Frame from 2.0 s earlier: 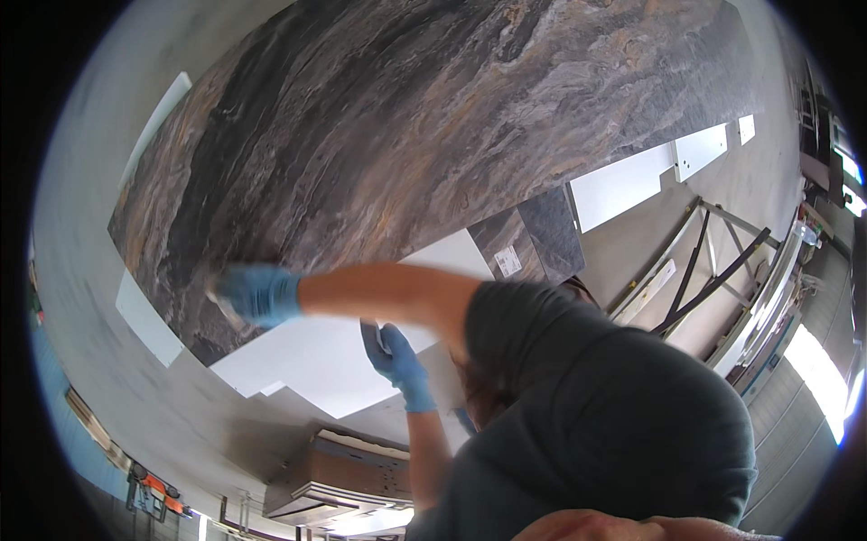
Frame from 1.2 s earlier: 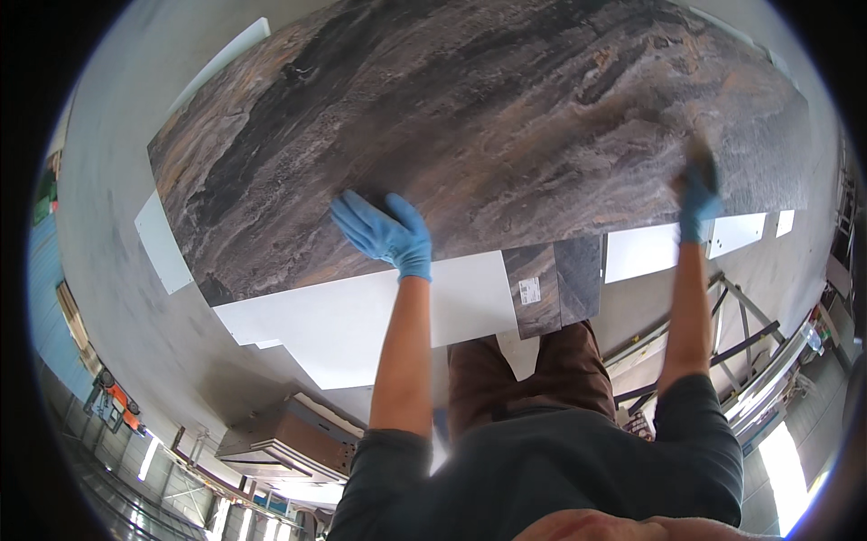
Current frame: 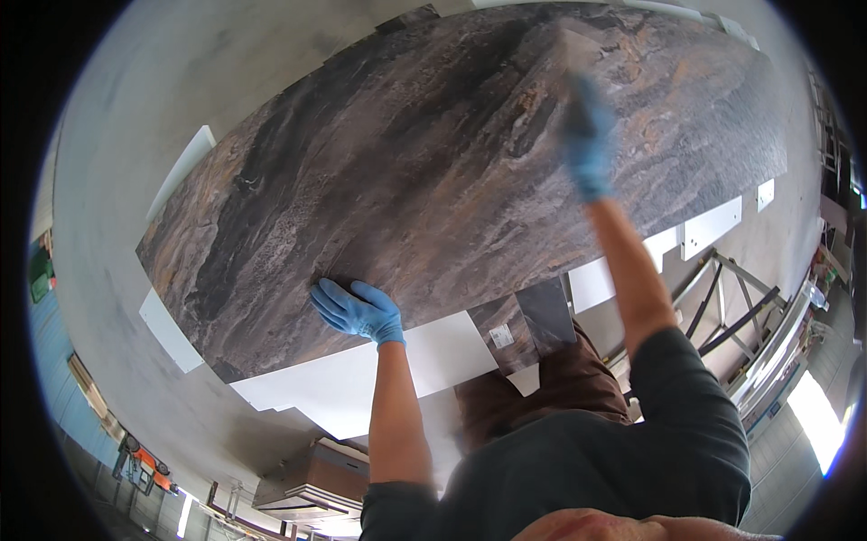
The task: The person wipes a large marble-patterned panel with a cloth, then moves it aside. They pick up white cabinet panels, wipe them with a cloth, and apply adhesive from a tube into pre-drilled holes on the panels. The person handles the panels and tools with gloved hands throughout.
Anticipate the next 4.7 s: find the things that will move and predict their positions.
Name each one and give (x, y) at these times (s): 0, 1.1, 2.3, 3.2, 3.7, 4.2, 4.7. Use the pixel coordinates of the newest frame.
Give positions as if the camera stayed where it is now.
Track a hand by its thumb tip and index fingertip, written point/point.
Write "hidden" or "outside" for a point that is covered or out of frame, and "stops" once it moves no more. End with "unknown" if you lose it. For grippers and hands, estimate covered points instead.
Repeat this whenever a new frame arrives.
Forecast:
beige wiping cloth: (577, 61) (733, 298) (771, 132) (754, 114) (789, 161) (702, 95) (791, 124)
left hand: (356, 280)/(324, 278) (387, 280)/(356, 276) (699, 161)/(673, 149) (687, 168)/(647, 153) (691, 165)/(666, 147) (681, 173)/(656, 158) (689, 166)/(669, 149)
right hand: (574, 126)/(574, 95) (730, 297)/(732, 288) (772, 162)/(773, 146) (753, 133)/(752, 117) (795, 160)/(790, 150) (710, 112)/(700, 95) (793, 128)/(794, 122)

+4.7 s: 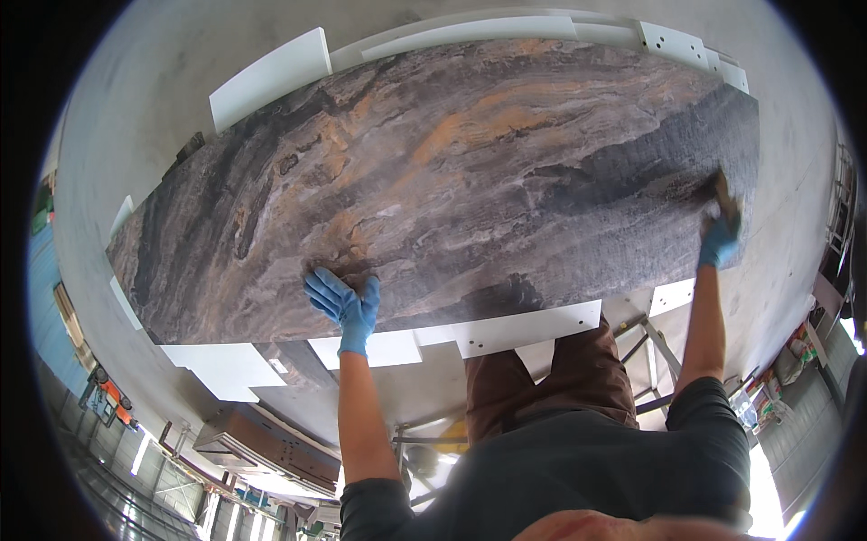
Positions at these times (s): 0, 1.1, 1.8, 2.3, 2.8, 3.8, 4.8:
beige wiping cloth: (723, 200) (782, 133) (805, 165) (744, 104) (781, 144) (717, 222) (773, 267)
left hand: (372, 278)/(315, 270) (467, 190)/(409, 173) (661, 114)/(636, 88) (681, 108)/(661, 88) (671, 117)/(648, 94) (674, 123)/(651, 103) (680, 135)/(653, 117)
right hand: (722, 208)/(733, 197) (766, 134)/(772, 127) (805, 161)/(806, 159) (744, 126)/(743, 110) (774, 177)/(774, 159) (718, 237)/(716, 221) (769, 271)/(770, 266)

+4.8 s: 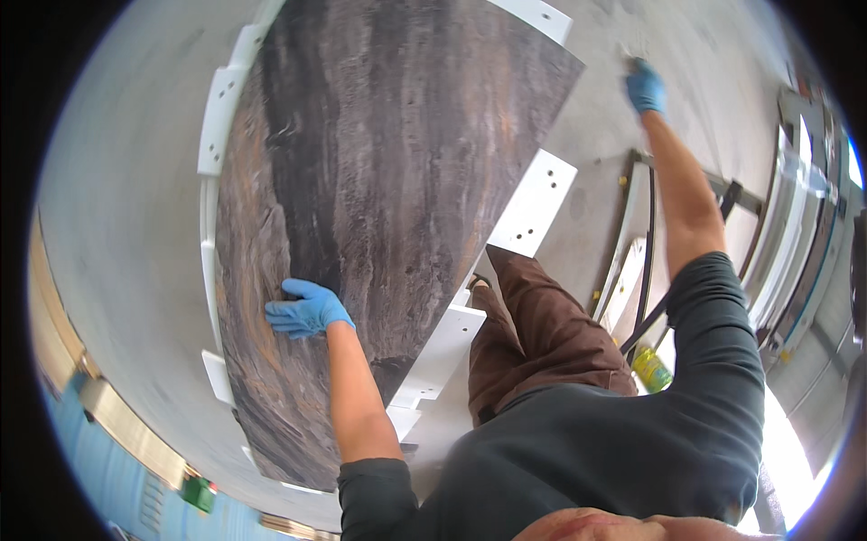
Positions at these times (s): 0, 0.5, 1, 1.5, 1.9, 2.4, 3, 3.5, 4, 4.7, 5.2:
large marble-patterned panel: (359, 223) (359, 223) (359, 223) (359, 223) (359, 223) (359, 223) (359, 223) (359, 223) (316, 441) (340, 436) (336, 468)
beige wiping cloth: (631, 57) (423, 245) (635, 315) (620, 377) (739, 389) (752, 380) hidden hidden hidden hidden hidden
left hand: (285, 282)/(269, 308) (293, 330)/(272, 353) (387, 451)/(377, 442) (421, 460)/(425, 463) (482, 434)/(483, 442) (526, 438)/(516, 426) (399, 481)/(406, 469) (379, 456)/(395, 442) (371, 446)/(380, 431) (417, 445)/(412, 431) (389, 463)/(394, 439)
right hand: (632, 71)/(627, 60) (460, 235)/(423, 223) (620, 306)/(626, 291) (635, 364)/(640, 356) (754, 392)/(759, 383) (746, 372)/(751, 366) (494, 458)/(489, 450) (312, 461)/(304, 455) (262, 421)/(251, 411) (267, 417)/(261, 400) (277, 484)/(270, 475)

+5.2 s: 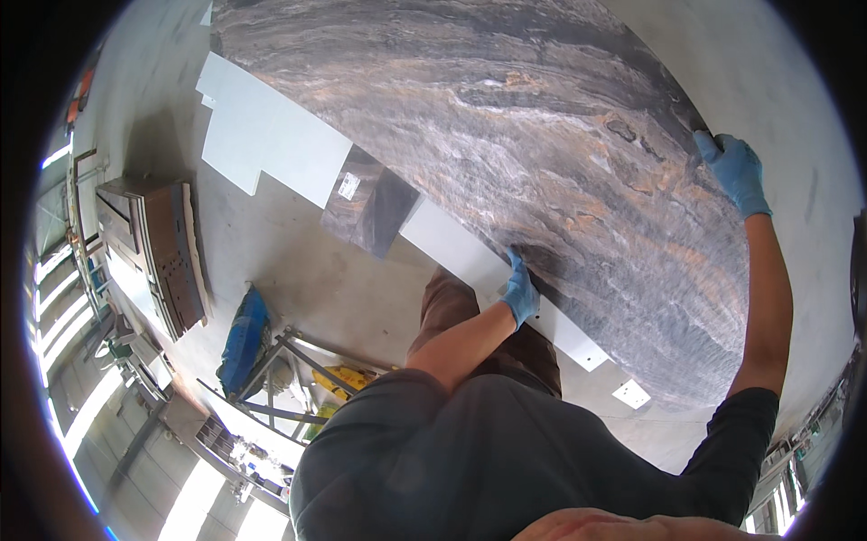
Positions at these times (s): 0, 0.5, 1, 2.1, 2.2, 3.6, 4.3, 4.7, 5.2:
large marble-patterned panel: (549, 156) (578, 147) (574, 137) (402, 301) (406, 302) (376, 266) (343, 255) stops
left hand: (511, 245)/(538, 256) (523, 238)/(551, 236) (578, 235)/(616, 275) (212, 342)/(241, 315) (224, 339)/(252, 315) (272, 311)/(298, 304) (269, 326)/(300, 320) stops
right hand: (697, 134)/(717, 155) (747, 193)/(769, 218) (750, 246)/(770, 263) (432, 465)/(450, 469) (438, 455)/(456, 458) (520, 239)/(537, 245) (518, 251)/(538, 263) (523, 250)/(540, 260) (524, 245)/(541, 242)

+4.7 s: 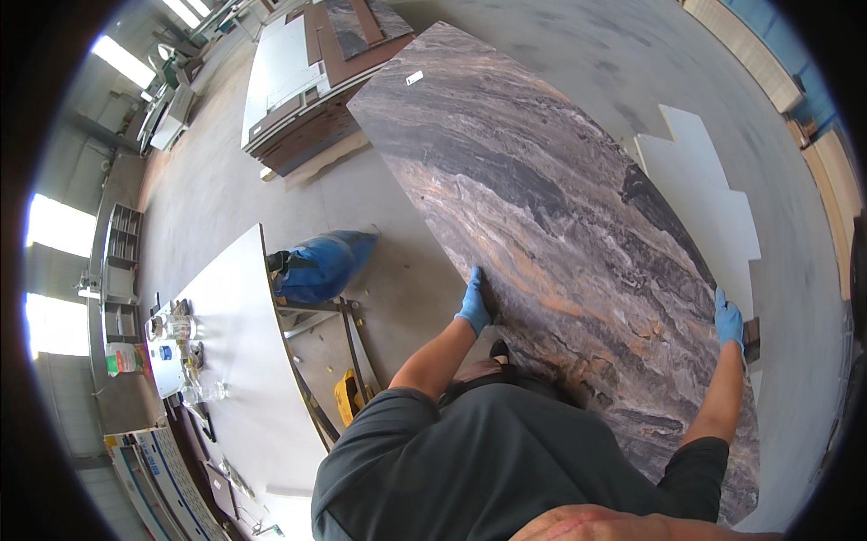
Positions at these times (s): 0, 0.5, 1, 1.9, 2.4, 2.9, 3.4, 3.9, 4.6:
large marble-patterned panel: (569, 237) (574, 237) (568, 243) (598, 259) (597, 276) (613, 264) (647, 279) (653, 289) (636, 279)
left hand: (477, 264)/(502, 270) (478, 263)/(500, 270) (475, 260)/(495, 276) (487, 252)/(509, 265) (482, 266)/(505, 276) (492, 250)/(514, 263) (505, 249)/(527, 262) (513, 252)/(533, 265) (501, 243)/(523, 260)
right hand: (720, 288)/(723, 305) (723, 283)/(730, 289) (720, 287)/(724, 303) (725, 280)/(729, 299) (723, 290)/(728, 305) (729, 277)/(733, 295) (743, 278)/(744, 296) (746, 280)/(747, 297) (735, 279)/(738, 295)

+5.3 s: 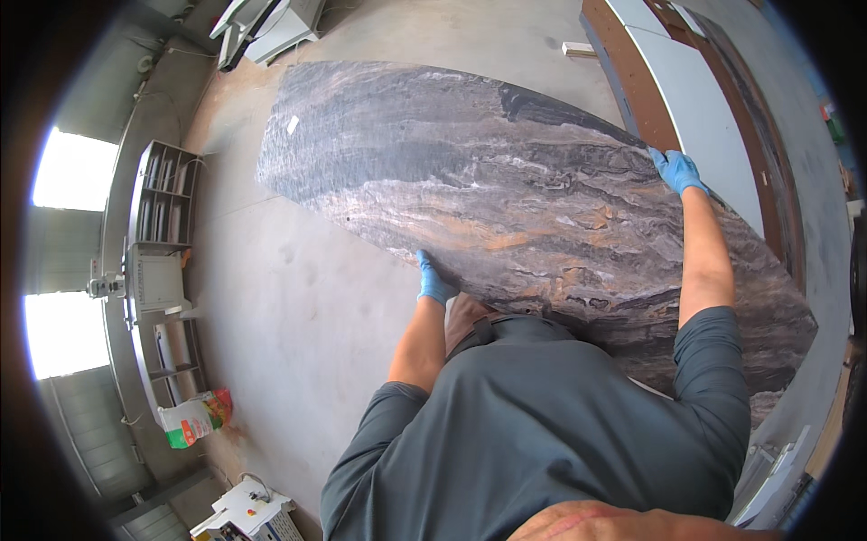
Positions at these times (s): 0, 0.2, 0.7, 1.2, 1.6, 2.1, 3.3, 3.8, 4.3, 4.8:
large marble-patterned panel: (528, 203) (523, 209) (539, 186) (527, 198) (521, 192) (529, 187) (484, 197) (481, 196) stops
left hand: (418, 248)/(446, 249) (416, 248)/(445, 253) (421, 239)/(452, 244) (416, 248)/(449, 246) (414, 247)/(450, 245) (417, 248)/(453, 242) (405, 263)/(444, 257) stops
right hand: (651, 150)/(667, 160) (650, 151)/(666, 164) (658, 141)/(670, 150) (651, 149)/(665, 155) (650, 152)/(664, 159) (655, 148)/(666, 151) (644, 169)/(661, 179) (640, 159)/(656, 170) stops

